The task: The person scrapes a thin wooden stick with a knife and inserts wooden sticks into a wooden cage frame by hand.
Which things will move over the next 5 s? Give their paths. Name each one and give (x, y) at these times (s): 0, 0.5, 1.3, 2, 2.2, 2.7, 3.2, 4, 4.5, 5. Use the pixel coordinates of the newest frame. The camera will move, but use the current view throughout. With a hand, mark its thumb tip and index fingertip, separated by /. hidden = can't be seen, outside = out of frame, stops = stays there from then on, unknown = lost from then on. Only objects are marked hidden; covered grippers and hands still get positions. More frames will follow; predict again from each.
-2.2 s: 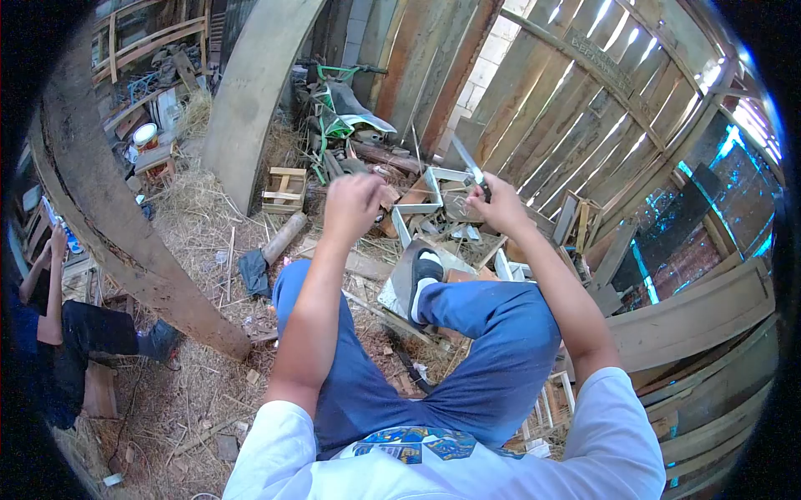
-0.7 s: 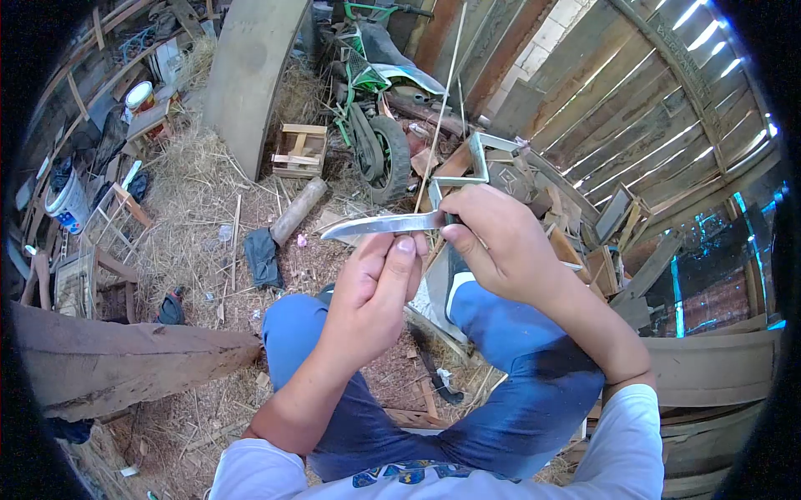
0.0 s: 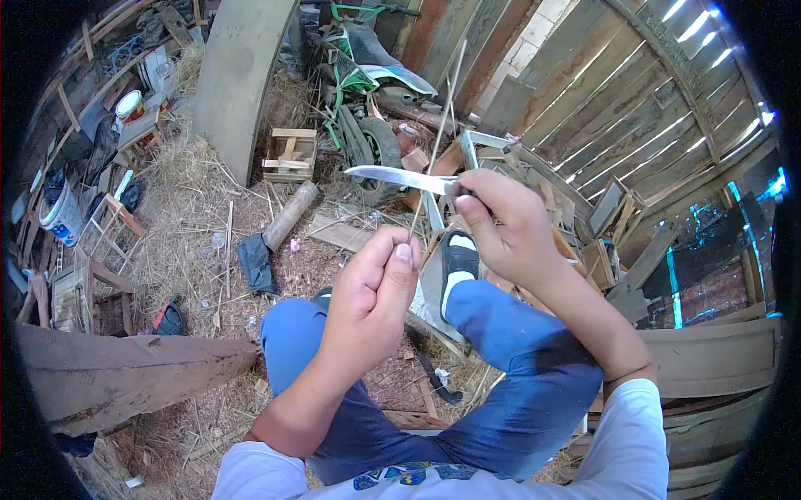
knife with black handle: (425, 182) (458, 210) (566, 427) (593, 402) (619, 365) (618, 314) (596, 274) (562, 225) (562, 232) (568, 235)
thin wooden stick: (437, 137) (479, 138) (672, 358) (647, 377) (620, 387) (628, 332) (616, 204) (597, 187) (599, 196) (604, 201)
left hand: (405, 247)/(419, 266) (436, 274)/(448, 284) (564, 447)/(558, 452) (555, 452)/(552, 459) (547, 446)/(544, 455) (559, 410)/(556, 419) (586, 246)/(586, 256) (569, 227)/(571, 237) (566, 235)/(569, 243) (569, 240)/(568, 249)
right hand: (459, 201)/(459, 196) (491, 236)/(493, 216) (592, 435)/(599, 418) (603, 421)/(606, 403) (611, 398)/(612, 387) (608, 335)/(597, 332) (614, 225)/(607, 227) (570, 233)/(574, 231) (570, 240)/(575, 239) (578, 241)/(582, 242)

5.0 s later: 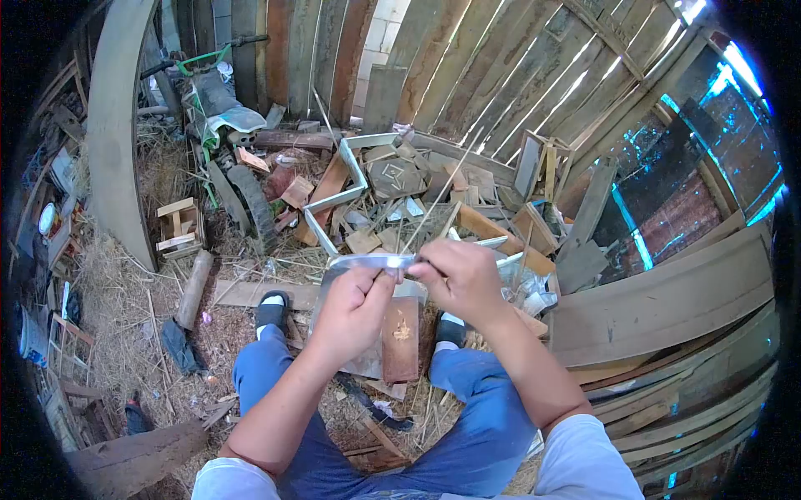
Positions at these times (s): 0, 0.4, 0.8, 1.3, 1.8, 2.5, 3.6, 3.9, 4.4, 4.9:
knife with black handle: (394, 261) (454, 194) (476, 206) (470, 204) (448, 205) (409, 246) (417, 230) (394, 253) (395, 256) (410, 247)
thin wooden stick: (442, 191) (429, 209) (444, 256) (441, 224) (433, 221) (428, 216) (414, 220) (407, 217) (414, 216) (417, 217)
left hand: (393, 270)/(398, 283) (392, 270)/(396, 282) (412, 295)/(409, 309) (411, 266)/(419, 281) (402, 269)/(408, 276) (394, 267)/(394, 272) (387, 267)/(389, 275) stops
right hand: (411, 267)/(426, 261) (456, 218)/(464, 231) (459, 219)/(457, 225) (481, 223)/(476, 232) (453, 227)/(454, 231) (422, 257)/(429, 262) (426, 244)/(430, 252) (410, 258)/(417, 263) (408, 267)/(416, 271) (424, 260)/(426, 265)

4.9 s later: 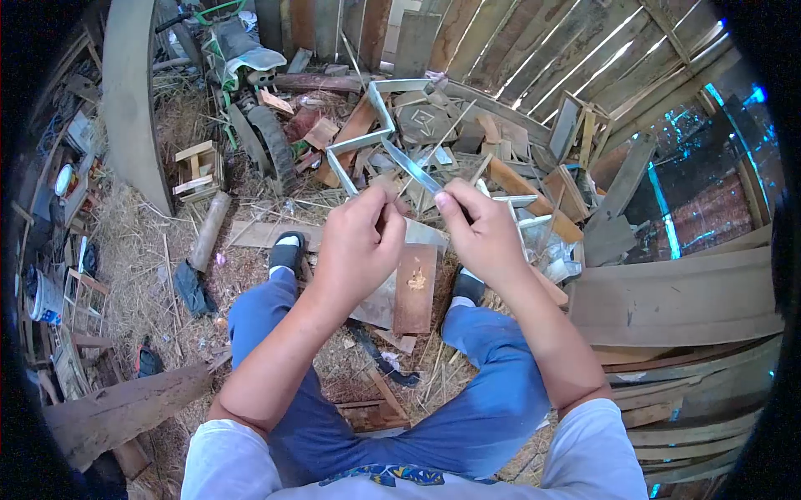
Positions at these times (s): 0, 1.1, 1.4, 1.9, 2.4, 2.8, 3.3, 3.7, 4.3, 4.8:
knife with black handle: (427, 182) (366, 277) (343, 306) (309, 358) (327, 356) (328, 338) (319, 340) (317, 364) (392, 275) (439, 278)
thin wooden stick: (436, 149) (368, 254) (355, 240) (300, 320) (294, 363) (329, 293) (311, 293) (321, 289) (390, 259) (424, 277)
left hand: (396, 202)/(396, 206) (341, 326)/(339, 326) (321, 336)/(320, 334) (284, 414)/(288, 404) (281, 441)/(279, 437) (295, 382)/(298, 377) (290, 376)/(294, 378) (294, 374)/(300, 379) (333, 354)/(344, 356) (364, 359)/(373, 362)
right hand: (441, 198)/(444, 204) (385, 298)/(395, 294) (370, 323)/(378, 316) (346, 381)/(360, 367) (354, 398)/(368, 385) (345, 359)/(363, 355) (335, 365)/(349, 364) (334, 377)/(344, 374) (402, 299)/(401, 318) (417, 302)/(411, 299)

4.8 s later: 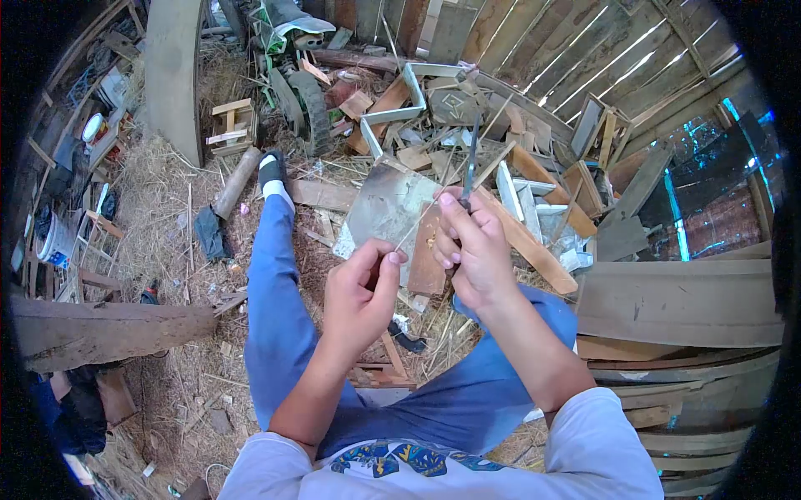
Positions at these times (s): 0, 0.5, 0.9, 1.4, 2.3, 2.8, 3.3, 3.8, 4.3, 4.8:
knife with black handle: (468, 179) (481, 188) (455, 214) (441, 215) (400, 224) (413, 210) (406, 219) (392, 240) (398, 230) (429, 193)
thin wooden stick: (454, 177) (479, 148) (411, 213) (405, 241) (418, 203) (422, 200) (412, 192) (407, 188) (398, 197) (401, 196)
left hand: (390, 256)/(398, 262) (393, 239)/(398, 249) (378, 227)/(378, 216) (382, 251)/(387, 241) (393, 252)/(395, 258) (395, 259)/(396, 267) (387, 259)/(388, 267) (386, 258)/(390, 262) stops
right hand: (448, 197)/(441, 199) (461, 206)/(453, 205) (428, 249)/(434, 237) (436, 248)/(439, 236) (426, 237)/(432, 221) (434, 224)/(443, 208) (429, 230)/(437, 215) (418, 246)/(426, 231) (421, 243)/(426, 228) (446, 213)/(452, 203)

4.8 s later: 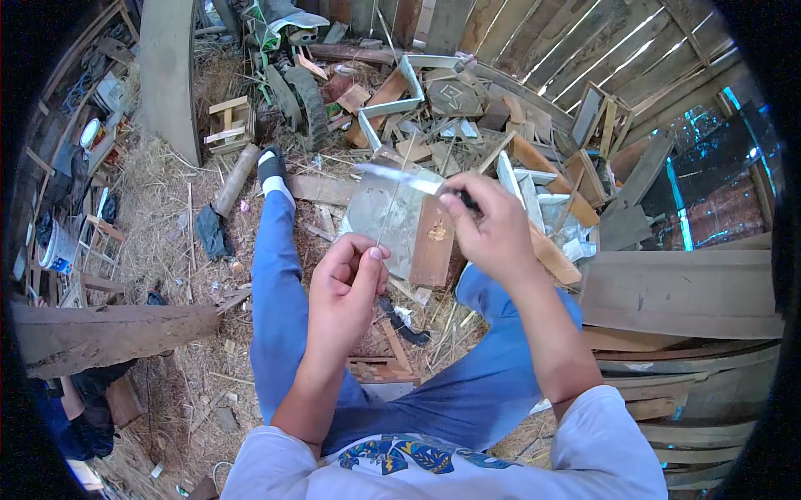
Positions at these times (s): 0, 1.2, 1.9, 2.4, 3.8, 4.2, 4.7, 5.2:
knife with black handle: (425, 184) (433, 178) (406, 207) (401, 207) (381, 242) (402, 208) (405, 221) (429, 225)
thin wooden stick: (397, 187) (405, 194) (403, 195) (402, 197) (397, 191) (394, 193) (405, 192) (412, 199)
right hand: (443, 203)/(450, 193) (448, 197)/(453, 206) (424, 223)/(431, 229) (418, 229)/(425, 236) (404, 251)/(407, 252) (424, 226)/(428, 229) (431, 242)/(436, 245) (448, 243)/(453, 248)

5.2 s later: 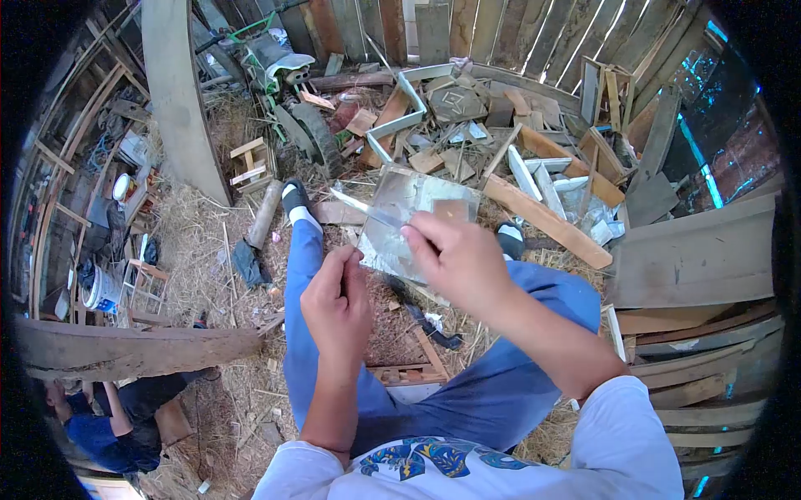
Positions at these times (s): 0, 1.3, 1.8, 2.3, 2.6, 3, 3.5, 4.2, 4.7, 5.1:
knife with black handle: (390, 220) (469, 172) (442, 185) (422, 180) (414, 181) (389, 199) (379, 225) (370, 230) (362, 248) (373, 232)
thin wooden stick: (374, 200) (442, 197) (421, 206) (402, 206) (394, 206) (382, 211) (364, 201) (352, 200) (356, 203) hidden
left hand: (353, 255)/(355, 254) (412, 268)/(429, 272) (398, 264)/(419, 268) (380, 261)/(398, 273) (373, 256)/(389, 272) (367, 255)/(383, 262) (356, 255)/(366, 257) (346, 252)/(359, 256) (346, 250)/(363, 261) unknown
right hand: (408, 232)/(420, 238) (448, 203)/(441, 200) (420, 217)/(419, 216) (402, 216)/(401, 213) (395, 214)/(399, 215) (407, 212)/(413, 219) (395, 230)/(405, 234) (384, 240)/(401, 244) (381, 254)/(396, 254) (391, 240)/(403, 241)

